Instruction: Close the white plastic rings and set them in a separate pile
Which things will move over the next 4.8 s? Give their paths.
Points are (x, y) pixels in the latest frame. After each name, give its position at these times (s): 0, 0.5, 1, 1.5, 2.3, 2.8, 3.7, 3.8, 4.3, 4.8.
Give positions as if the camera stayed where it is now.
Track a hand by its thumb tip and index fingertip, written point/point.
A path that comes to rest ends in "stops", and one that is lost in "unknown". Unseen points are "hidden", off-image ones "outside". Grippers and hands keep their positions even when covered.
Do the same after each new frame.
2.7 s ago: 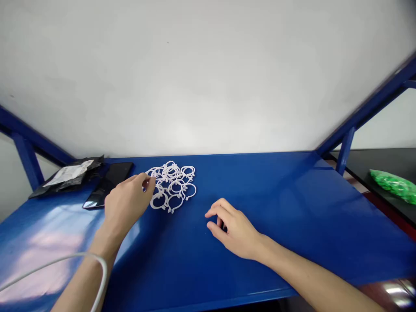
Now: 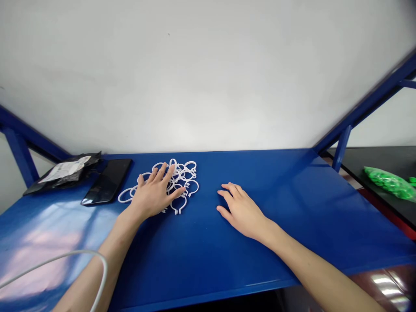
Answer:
white plastic ring: (192, 186) (192, 186) (193, 185) (192, 186) (211, 205) (211, 206) (210, 214) (210, 215) (227, 187) (259, 173)
pile of white plastic rings: (164, 185) (162, 184) (153, 187) stops
left hand: (183, 186)/(173, 164) (179, 185)/(168, 166) (200, 199)/(199, 195) (192, 196)/(198, 191) (209, 208)/(212, 204) (210, 205)/(210, 202) (202, 211)/(209, 220) (203, 213)/(209, 222) (181, 191)/(178, 188) (182, 195)/(181, 194)
right hand: (219, 206)/(218, 191) (219, 206)/(217, 192) (218, 208)/(218, 192) (218, 208)/(218, 191) (215, 201)/(218, 208) (219, 201)/(213, 203) (213, 216)/(214, 222) (213, 217)/(214, 223) (224, 191)/(225, 194) (256, 173)/(259, 173)

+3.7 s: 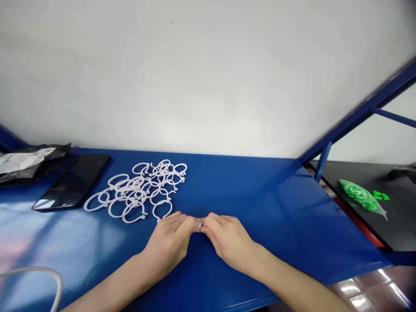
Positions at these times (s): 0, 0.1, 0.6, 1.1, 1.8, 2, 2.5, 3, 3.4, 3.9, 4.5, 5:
white plastic ring: (200, 225) (199, 226) (219, 194) (250, 181) stops
white plastic ring: hidden hidden hidden (161, 198) (179, 196) (196, 214) (199, 217) (198, 227) (198, 221) (249, 180) stops
white plastic ring: hidden hidden hidden hidden hidden hidden hidden hidden hidden (164, 186) (202, 215) (202, 223)
left hand: (191, 221)/(197, 232) (191, 223)/(198, 233) (167, 196)/(164, 193) (169, 201)/(167, 199) (181, 200)/(183, 199) (194, 216)/(196, 213) (196, 215)/(197, 216) (198, 219)/(200, 229) (190, 208)/(197, 204) (168, 187)/(169, 188) (197, 212)/(197, 219) (198, 214)/(197, 223)
right hand: (202, 226)/(202, 233) (202, 227)/(202, 234) (215, 198)/(215, 201) (247, 181)/(250, 181) (222, 196)/(220, 187) (202, 223)/(197, 206) (204, 217)/(201, 218) (203, 223)/(199, 230) (203, 219)/(199, 220) (247, 181)/(248, 181) (202, 222)/(200, 219) (202, 219)/(203, 216)

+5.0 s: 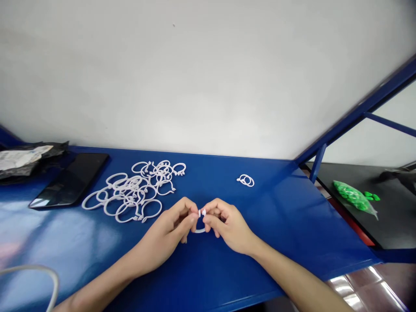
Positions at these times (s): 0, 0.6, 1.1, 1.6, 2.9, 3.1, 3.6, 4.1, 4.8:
white plastic ring: (200, 221) (199, 226) (201, 229) (231, 179) (238, 176) stops
left hand: (197, 212)/(196, 221) (197, 219)/(199, 227) (192, 225)/(201, 233) (191, 195)/(191, 184) (208, 200)/(210, 198) (210, 202)/(211, 199) (206, 204)/(208, 207) (208, 206)/(210, 209) (188, 189)/(194, 177)
right hand: (201, 217)/(201, 215) (203, 222)/(202, 230) (206, 229)/(200, 239) (228, 185)/(226, 186) (214, 199)/(211, 198) (212, 202)/(211, 198) (212, 207)/(208, 210) (214, 208)/(209, 210) (213, 199)/(211, 201)

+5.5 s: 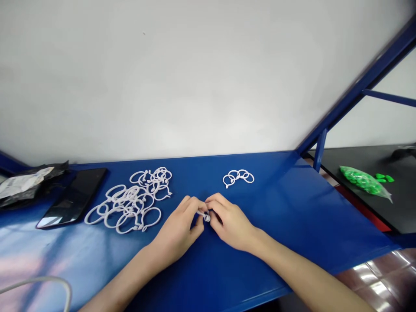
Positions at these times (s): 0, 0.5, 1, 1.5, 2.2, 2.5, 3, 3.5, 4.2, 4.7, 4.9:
white plastic ring: (205, 215) (206, 210) (207, 213) (213, 198) (239, 173) stops
white plastic ring: hidden hidden hidden hidden (197, 207) (201, 207) (203, 214) (206, 213) (237, 184) (239, 187) (239, 187)
white plastic ring: hidden hidden hidden hidden (181, 192) (181, 192) (181, 192) (181, 192) (177, 190) (188, 192) (206, 207)
white plastic ring: hidden hidden hidden hidden (170, 199) (170, 199) (170, 199) (170, 199) (175, 198) (178, 198) (199, 200)
left hand: (198, 215)/(205, 215) (202, 206)/(205, 207) (204, 213)/(209, 213) (190, 199)/(189, 189) (193, 209)/(202, 207) (200, 208)/(201, 208) (202, 210)/(203, 216) (205, 213)/(208, 219) (173, 195)/(175, 193) (184, 199)/(185, 197) (198, 211)/(201, 209)
right hand: (211, 213)/(203, 214) (210, 205)/(206, 210) (210, 212)/(205, 217) (212, 202)/(212, 203) (205, 217)/(200, 208) (208, 212)/(207, 207) (207, 210)/(203, 215) (209, 211)/(205, 218) (231, 183)/(232, 181) (210, 206)/(206, 195) (209, 208)/(202, 201)

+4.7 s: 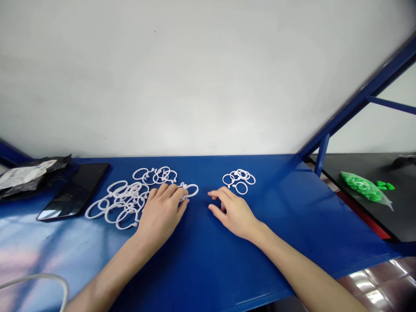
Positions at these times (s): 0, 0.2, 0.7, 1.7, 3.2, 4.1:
white plastic ring: (190, 191) (207, 206) (206, 210) (210, 213) (206, 215) (237, 186)
white plastic ring: (180, 196) (201, 199) (203, 204) (182, 196) (182, 196) (187, 197)
left hand: (186, 197)/(186, 195) (199, 210)/(202, 208) (196, 212)/(198, 212) (204, 213)/(206, 208) (197, 210)/(203, 220) (187, 201)/(185, 206)
right hand: (211, 205)/(207, 195) (210, 207)/(203, 200) (206, 213)/(205, 213) (210, 203)/(207, 210) (210, 216)/(206, 220) (233, 186)/(233, 182)

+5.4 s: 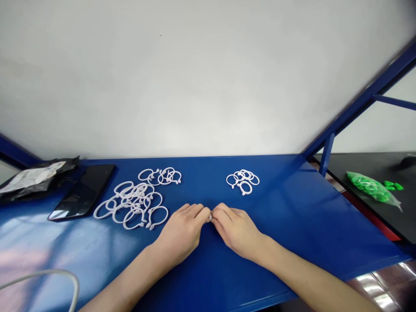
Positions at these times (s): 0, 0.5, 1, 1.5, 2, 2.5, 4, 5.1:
white plastic ring: (211, 217) (242, 186) (239, 195) stops
white plastic ring: hidden (173, 179) (183, 186) (209, 209) (207, 214) (209, 216) (210, 210) (246, 174)
white plastic ring: hidden hidden (176, 195) (199, 213) (197, 211) (200, 224) (209, 224) (198, 201)
left hand: (200, 214)/(205, 225) (175, 185)/(175, 185) (185, 187)/(186, 188) (208, 214)/(210, 211) (203, 214)/(202, 203) (207, 212)/(205, 218) (211, 216)/(212, 220) (195, 194)/(197, 195)
right hand: (213, 217)/(211, 222) (238, 186)/(239, 183) (212, 213)/(208, 199) (211, 211)/(210, 211) (210, 212)/(212, 214) (213, 213)/(210, 217) (218, 205)/(213, 211) (245, 176)/(244, 178)

